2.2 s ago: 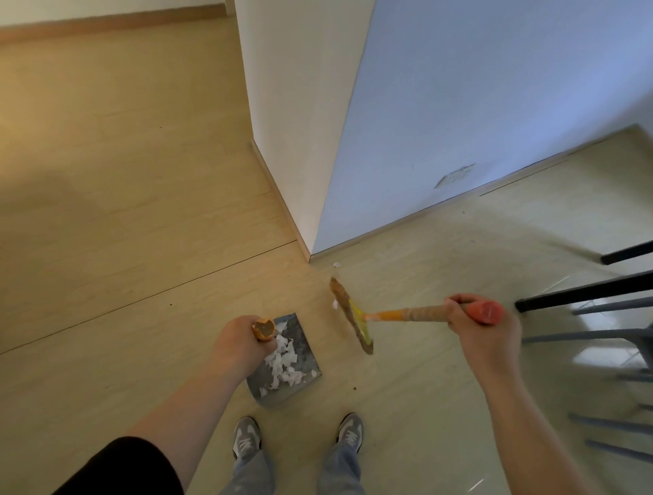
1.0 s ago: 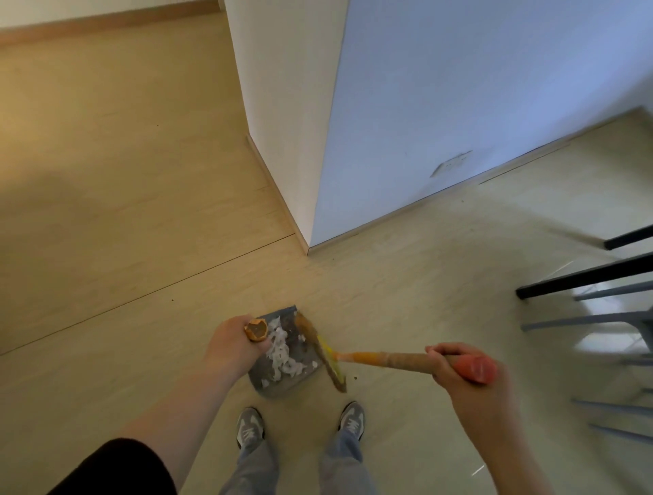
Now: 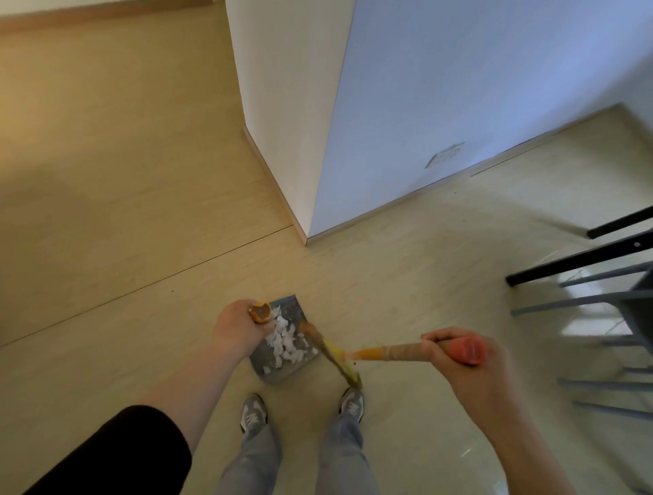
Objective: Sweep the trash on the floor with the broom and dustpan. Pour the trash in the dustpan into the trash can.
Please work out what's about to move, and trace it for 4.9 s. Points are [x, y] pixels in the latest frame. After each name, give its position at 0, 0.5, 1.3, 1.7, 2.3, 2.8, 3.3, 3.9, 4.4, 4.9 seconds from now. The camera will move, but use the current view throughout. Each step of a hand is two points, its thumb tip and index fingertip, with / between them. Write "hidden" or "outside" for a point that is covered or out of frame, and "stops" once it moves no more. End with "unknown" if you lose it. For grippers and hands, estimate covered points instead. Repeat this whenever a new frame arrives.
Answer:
yellow broom with red-tipped handle: [371, 354] [399, 358] outside outside outside outside outside outside outside outside
metal dustpan with wooden handle: [281, 341] [287, 345] [515, 281] [626, 135] outside outside outside outside outside outside
pile of white paper scraps: [284, 342] [290, 346] [510, 281] [616, 150] outside outside outside outside outside outside
left hand: [269, 323]/[262, 326] [271, 327]/[264, 335] [521, 172]/[525, 174] outside outside outside outside outside outside outside
right hand: [421, 347]/[424, 346] [462, 347]/[461, 352] outside outside outside outside outside outside outside outside

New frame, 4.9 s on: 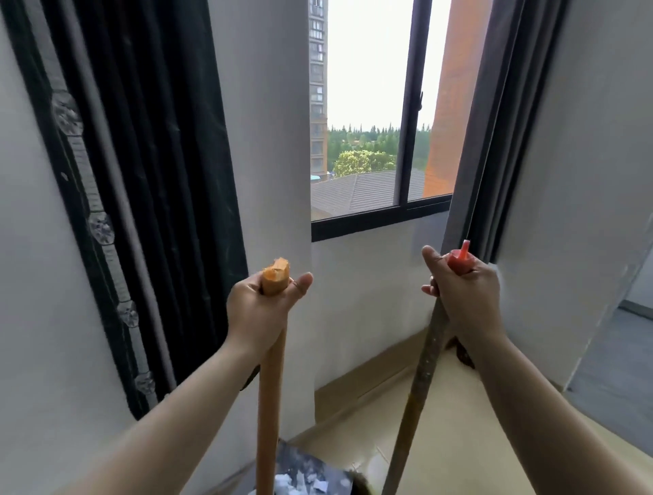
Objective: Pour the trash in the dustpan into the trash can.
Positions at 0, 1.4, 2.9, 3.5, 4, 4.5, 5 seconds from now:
yellow broom with red-tipped handle: [412, 413] [520, 287] [557, 296] [552, 320] [555, 316] stops
metal dustpan with wooden handle: [289, 475] [452, 248] [522, 245] [524, 241] [534, 240] [533, 239] [527, 246]
pile of white paper scraps: [296, 485] [456, 250] [525, 244] [526, 241] [535, 240] [536, 239] [531, 246]
left hand: [312, 273]/[291, 291] [473, 203]/[469, 209] [518, 226]/[512, 228] [520, 229]/[515, 230] [523, 225]/[519, 225] [531, 221]/[524, 224] [536, 216]/[528, 219]
right hand: [429, 250]/[431, 275] [530, 195]/[532, 204] [562, 237]/[566, 245] [562, 272]/[560, 271] [559, 270]/[572, 272] [531, 256]/[529, 255] [512, 245]/[514, 248]

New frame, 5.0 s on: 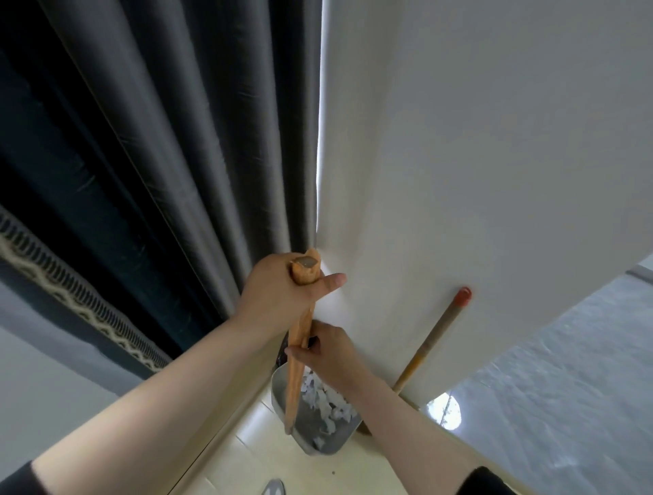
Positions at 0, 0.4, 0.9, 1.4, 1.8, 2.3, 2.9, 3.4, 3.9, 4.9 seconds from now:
metal dustpan with wooden handle: [311, 406] [309, 405] [296, 392] [264, 383] [248, 368] [266, 338] [281, 327] [295, 323] [302, 322] [299, 319]
pile of white paper scraps: [326, 400] [331, 403] [321, 392] [271, 370] [251, 366] [275, 344] [282, 331] [294, 328] [320, 329] [322, 343]
left hand: [345, 273]/[317, 288] [260, 315]/[262, 324] [294, 350]/[302, 383] [288, 361]/[293, 372] [280, 358]/[284, 365] [300, 347]/[304, 353] [325, 340]/[320, 347] [334, 344]/[329, 351] [341, 349]/[336, 353] [336, 354]/[329, 358]
right hand: [291, 347]/[300, 345] [305, 327]/[314, 326] [315, 298]/[321, 308] [307, 313]/[306, 313] [308, 308]/[299, 304] [345, 301]/[339, 294] [396, 329]/[390, 322] [407, 340]/[401, 330] [421, 362]/[414, 352] [420, 364]/[412, 357]

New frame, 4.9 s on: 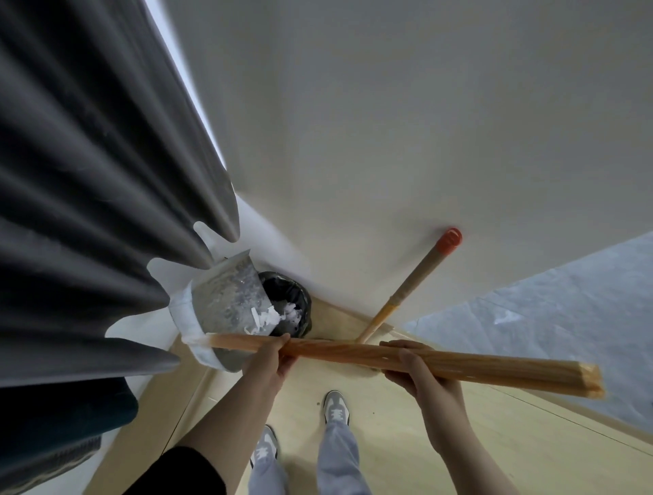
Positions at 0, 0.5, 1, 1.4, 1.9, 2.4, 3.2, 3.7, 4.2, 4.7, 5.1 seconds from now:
metal dustpan with wooden handle: [225, 314] [224, 315] [234, 322] [230, 315] [234, 317] [233, 305] [234, 327] [217, 354] [238, 488] outside outside
left hand: [291, 337]/[283, 340] [297, 338]/[291, 339] [299, 344]/[290, 344] [293, 338]/[285, 338] [299, 338]/[294, 338] [293, 332]/[287, 332] [291, 349]/[291, 351] [264, 351]/[269, 354] [265, 404]/[269, 405] [247, 469]/[245, 474] [243, 459]/[242, 462]
right hand: [401, 354]/[390, 350] [412, 345]/[399, 339] [417, 358]/[405, 352] [417, 353]/[404, 346] [426, 357]/[413, 350] [413, 352]/[402, 346] [403, 354]/[391, 346] [338, 339]/[336, 338] [309, 425]/[314, 438] [360, 470]/outside [380, 461]/[389, 484]

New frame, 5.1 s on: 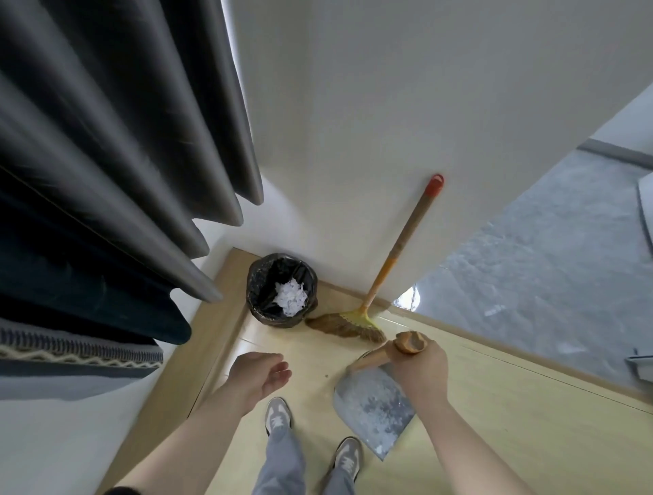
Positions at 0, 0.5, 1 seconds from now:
metal dustpan with wooden handle: [374, 402] [340, 343] [339, 351]
left hand: [281, 360]/[281, 362] [274, 341]/[274, 343] [301, 327]/[302, 327]
right hand: [391, 346]/[399, 359] [396, 298]/[389, 311] [372, 327]/[381, 328]

